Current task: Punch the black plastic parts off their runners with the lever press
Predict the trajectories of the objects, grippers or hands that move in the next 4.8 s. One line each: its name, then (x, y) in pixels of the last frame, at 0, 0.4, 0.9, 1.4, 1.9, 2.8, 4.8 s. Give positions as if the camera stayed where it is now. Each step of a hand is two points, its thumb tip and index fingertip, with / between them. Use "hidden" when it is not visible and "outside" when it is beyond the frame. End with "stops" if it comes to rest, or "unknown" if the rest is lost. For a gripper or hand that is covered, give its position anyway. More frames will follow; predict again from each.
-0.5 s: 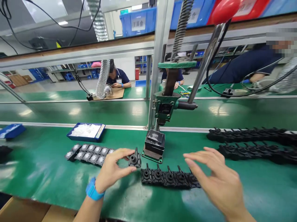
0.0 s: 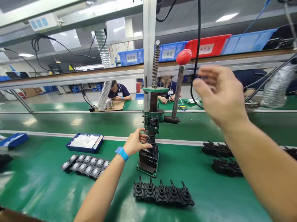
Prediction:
press lever with red knob: (179, 83) (185, 99) (180, 91) (178, 89) (178, 89) (178, 107) (177, 121)
black plastic pump housing: (150, 141) (148, 141) (139, 142) (121, 180) stops
black plastic pump housing: (140, 190) (140, 190) (140, 190) (140, 190) (139, 158) (148, 141) (127, 177)
left hand: (153, 147)/(146, 132) (152, 148)/(147, 128) (141, 150)/(139, 128) (128, 193)/(127, 167) (139, 167)/(136, 146) (149, 149)/(148, 131) unknown
right hand: (195, 79)/(199, 68) (212, 26)/(185, 66) (198, 18)/(181, 57) (181, 37)/(177, 53) (184, 37)/(179, 51) (214, 35)/(195, 86) unknown

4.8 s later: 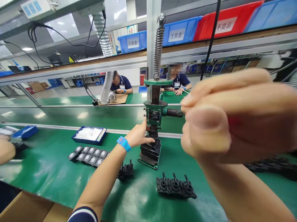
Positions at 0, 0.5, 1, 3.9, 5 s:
press lever with red knob: (185, 113) (186, 91) (187, 89) (187, 82) hidden
black plastic pump housing: hidden (142, 167) (134, 175) stops
black plastic pump housing: (163, 185) (163, 185) (162, 183) hidden (143, 170)
black plastic pump housing: (174, 187) (174, 187) (174, 187) (174, 187) (151, 137)

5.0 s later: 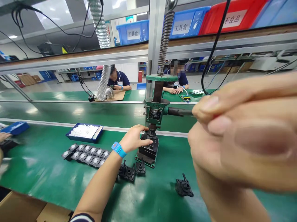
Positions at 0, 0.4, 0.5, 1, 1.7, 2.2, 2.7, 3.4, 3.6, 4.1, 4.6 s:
press lever with red knob: hidden hidden (197, 80) (190, 78) (187, 77) (190, 114) (186, 91) (191, 66) stops
black plastic pump housing: (140, 167) (140, 167) (140, 167) (140, 167) (140, 167) (140, 167) (140, 167) (140, 167) (140, 167) (142, 173) (141, 175)
black plastic pump housing: (149, 136) (150, 136) (150, 136) (152, 152) (154, 177) (154, 177) (154, 177) (154, 177) (154, 177) (153, 176) (151, 175)
black plastic pump housing: (184, 187) (184, 187) (184, 187) (184, 187) (150, 137) (151, 137) (153, 137) (183, 195) (174, 184) (163, 178) (161, 176)

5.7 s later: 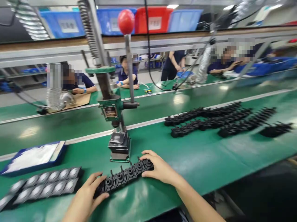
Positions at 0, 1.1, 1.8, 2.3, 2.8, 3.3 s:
black plastic pump housing: (100, 187) (188, 141) (190, 143) (193, 143) hidden hidden
black plastic pump housing: (110, 183) (200, 142) (209, 141) (209, 141) hidden hidden
black plastic pump housing: (120, 178) (265, 132) (265, 132) (265, 132) hidden hidden
black plastic pump housing: (130, 173) (262, 132) (262, 132) (262, 132) hidden hidden
black plastic pump housing: (139, 168) (252, 131) (252, 131) (252, 131) hidden hidden
black plastic pump housing: (148, 164) (242, 130) (242, 130) (242, 130) hidden hidden
left hand: (106, 188)/(109, 176) (195, 154)/(191, 140) (198, 162)/(197, 145) (206, 166)/(201, 147) (198, 192)/(191, 188) outside/(39, 206)
right hand: (144, 174)/(142, 159) (235, 138)/(234, 135) (227, 141)/(220, 137) (229, 131)/(227, 126) (195, 161)/(191, 154) (95, 195)/(90, 179)

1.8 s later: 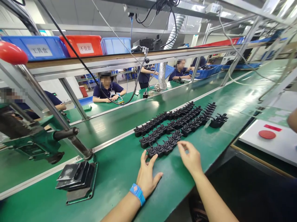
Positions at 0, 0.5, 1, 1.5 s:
left hand: (160, 172)/(156, 154) (167, 174)/(161, 154) (161, 209)/(156, 206) outside
right hand: (177, 143)/(174, 140) (180, 132)/(179, 127) (150, 176)/(149, 167) outside

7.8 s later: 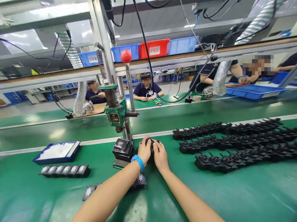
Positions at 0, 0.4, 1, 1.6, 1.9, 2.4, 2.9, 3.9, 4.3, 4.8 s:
handful of black plastic covers: (152, 147) (150, 152) (151, 150) stops
black plastic cover with nozzle: hidden hidden (159, 163) (177, 184) (174, 180) (134, 170) (134, 172) (133, 169) (133, 169) hidden
black plastic cover with nozzle: hidden hidden (158, 178) (158, 178) (158, 178) (158, 178) (158, 178) (167, 185) (132, 181) (131, 182)
left hand: (149, 138)/(150, 135) (147, 134)/(149, 134) (125, 196)/(120, 177) (137, 185)/(140, 161) (136, 184)/(139, 160) (135, 183)/(133, 153) (136, 184)/(134, 156) (129, 187)/(130, 161) (126, 184)/(127, 157) (126, 186)/(128, 160)
right hand: (154, 142)/(151, 138) (152, 145)/(151, 140) (164, 165)/(158, 162) (181, 182)/(183, 181) (177, 182)/(177, 178) (140, 173)/(139, 172) (137, 172)/(137, 173) (164, 184)/(160, 175) (132, 174)/(130, 173) (127, 172)/(126, 174)

